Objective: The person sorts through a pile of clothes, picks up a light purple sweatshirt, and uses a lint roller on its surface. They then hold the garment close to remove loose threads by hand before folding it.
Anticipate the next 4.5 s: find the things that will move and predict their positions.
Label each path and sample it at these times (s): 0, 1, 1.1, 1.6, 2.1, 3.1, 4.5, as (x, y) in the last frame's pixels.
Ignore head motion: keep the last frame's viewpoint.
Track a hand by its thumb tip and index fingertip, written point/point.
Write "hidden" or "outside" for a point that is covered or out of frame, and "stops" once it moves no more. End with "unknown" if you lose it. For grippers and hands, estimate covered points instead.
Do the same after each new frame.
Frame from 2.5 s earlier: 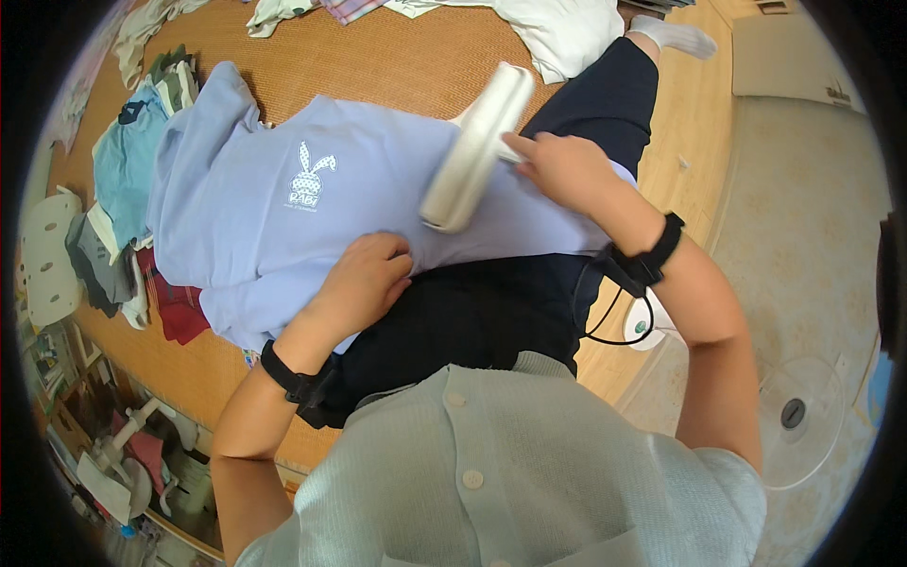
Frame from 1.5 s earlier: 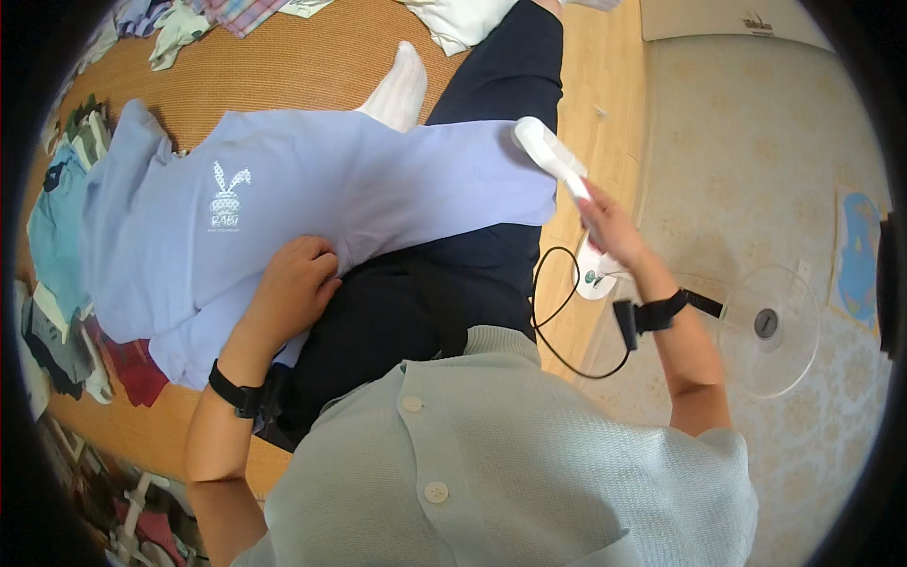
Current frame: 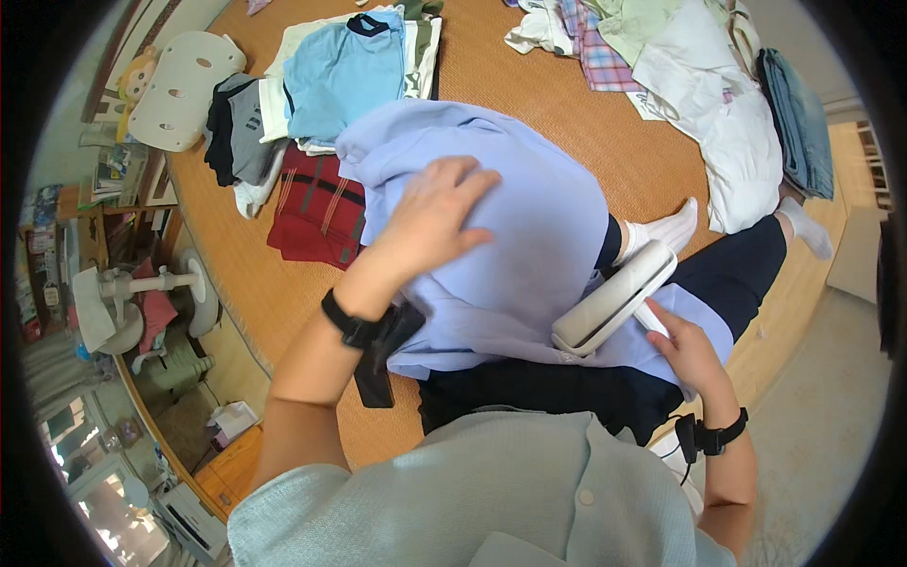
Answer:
light purple sweatshirt: (503, 248) (478, 291) (476, 285) (484, 266) (531, 264) (459, 252) (473, 268)
white lint roller: (618, 298) (575, 168) (543, 159) (678, 170) (675, 205) (603, 261) (612, 279)
left hand: (484, 232)/(491, 204) (379, 257)/(383, 234) (375, 267)/(379, 246) (356, 156)/(354, 119) (449, 252)/(469, 235) (519, 319)/(531, 297) (469, 210)/(460, 174)
right hand: (654, 337)/(652, 299) (581, 220)/(579, 193) (563, 219)/(559, 196) (645, 252)/(652, 241) (653, 274)/(662, 269) (630, 307)/(638, 288) (650, 308)/(645, 271)

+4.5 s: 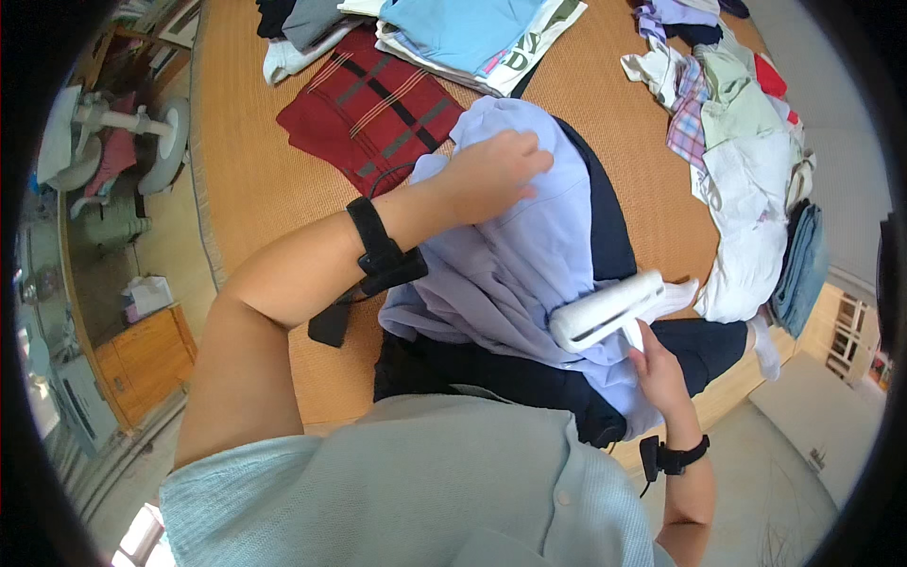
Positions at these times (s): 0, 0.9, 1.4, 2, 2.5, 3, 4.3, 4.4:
light purple sweatshirt: (510, 248) (558, 292) (585, 276) (650, 305) (547, 242) (540, 241) (565, 225) (556, 228)
white lint roller: (611, 312) (689, 153) (737, 211) (764, 253) (598, 140) (576, 312) (632, 122) (584, 142)
left hand: (534, 192)/(545, 154) (551, 268)/(566, 226) unknown
right hand: (633, 352)/(642, 319) (678, 209)/(671, 205) (707, 257)/(702, 258) (732, 287)/(725, 282) (600, 193)/(615, 167) (595, 366)/(607, 323) (643, 187)/(649, 163) (610, 187)/(631, 152)

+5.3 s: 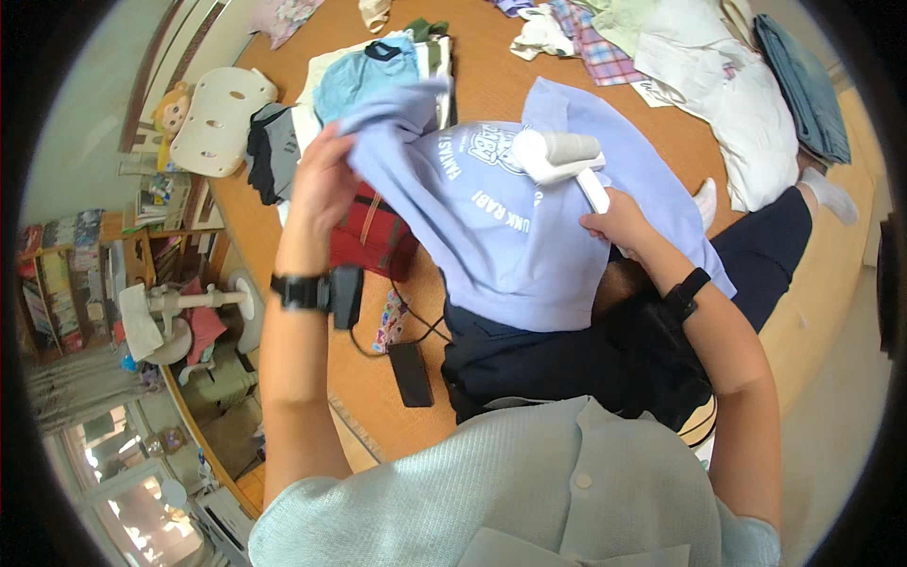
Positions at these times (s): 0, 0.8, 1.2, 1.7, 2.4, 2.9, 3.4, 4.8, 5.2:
light purple sweatshirt: (524, 220) (515, 215) (541, 254) (542, 267) (552, 249) (529, 280) (498, 267) (531, 235) (536, 228)
white lint roller: (563, 156) (706, 129) (708, 282) (449, 196) (597, 133) (667, 258) (571, 157) (264, 304) (321, 336)
left hand: (353, 138)/(367, 120) (365, 233)/(373, 223) (408, 340)/(411, 324) (428, 234)/(413, 219) (445, 221)/(441, 216) (369, 312)/(369, 305) (371, 288)/(370, 281) (307, 326)/(307, 334) (351, 336)/(332, 340)
right hand: (587, 220)/(589, 207) (692, 188)/(697, 188) (743, 320)/(752, 307) (532, 196)/(529, 172) (658, 159)/(664, 151) (700, 279)/(710, 267) (600, 188)/(611, 180) (638, 212)/(628, 202) (656, 211)/(655, 189)

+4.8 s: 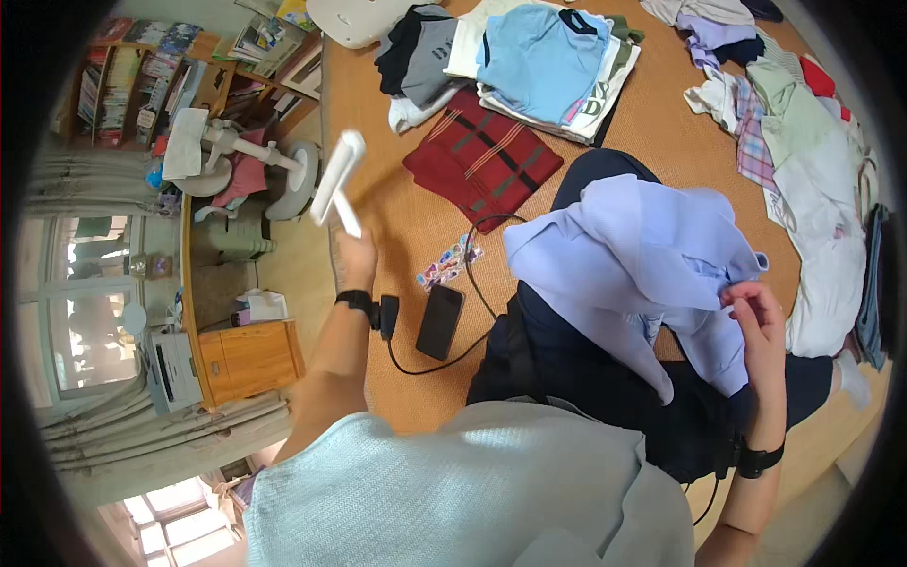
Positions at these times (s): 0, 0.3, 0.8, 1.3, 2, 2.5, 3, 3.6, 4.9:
light purple sweatshirt: (645, 262) (641, 258) (654, 266) (660, 286) (668, 286) (664, 286) (661, 285) (666, 283) (691, 266)
white lint roller: (339, 180) (376, 239) (477, 250) stops
left hand: (369, 222)/(364, 231) (404, 255)/(382, 248) (593, 255)/(632, 173) (628, 271)/(652, 225) (646, 299)/(645, 289) (636, 276)/(643, 261) (644, 266)/(653, 242) (651, 238)/(659, 226) (604, 105)/(601, 78)
right hand: (738, 299)/(733, 286) (740, 306)/(748, 288) (726, 292)/(742, 238) (720, 300)/(741, 250) (707, 284)/(692, 274) (708, 287)/(693, 275) (706, 288)/(692, 275) (706, 297)/(699, 274) (784, 316)/(766, 275)

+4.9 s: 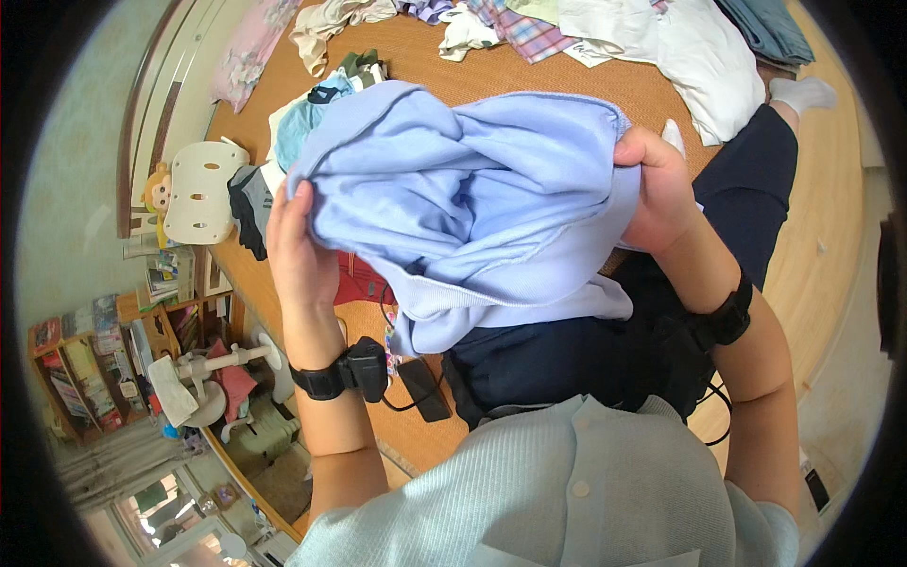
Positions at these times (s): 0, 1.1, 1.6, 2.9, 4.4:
light purple sweatshirt: (475, 213) (528, 230) (538, 274) (531, 214) (521, 226)
left hand: (310, 184)/(309, 158) (496, 207)/(487, 199) (520, 208)/(514, 182) (492, 208)/(501, 188) (489, 244)/(492, 237)
right hand: (616, 144)/(556, 136) (542, 197)/(501, 166) (513, 229)/(489, 190) (498, 257)/(494, 217) (539, 208)/(507, 187)

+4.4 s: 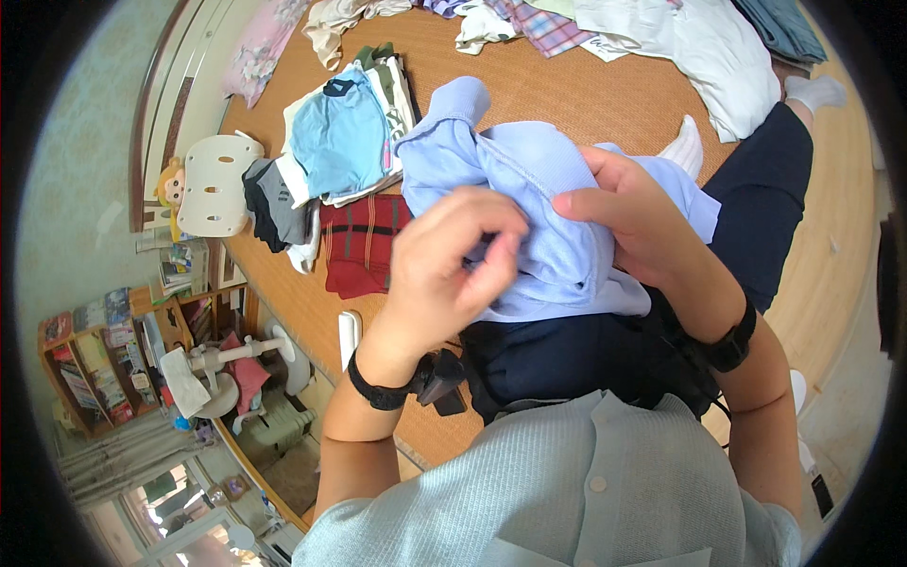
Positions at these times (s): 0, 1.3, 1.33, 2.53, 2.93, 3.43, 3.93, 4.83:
light purple sweatshirt: (539, 220) (548, 219) (548, 220) (525, 213) (525, 213) (525, 213) (534, 205) (537, 199)
left hand: (509, 238)/(513, 231) (483, 166)/(485, 160) (487, 175)/(489, 169) (285, 344)/(291, 345) (322, 502)/(322, 508) (334, 247)/(298, 220) (439, 175)/(413, 132) (447, 166)/(427, 130)
right hand: (560, 201)/(526, 181) (599, 178)/(546, 173) (599, 177)/(545, 173) (737, 312)/(708, 286) unknown

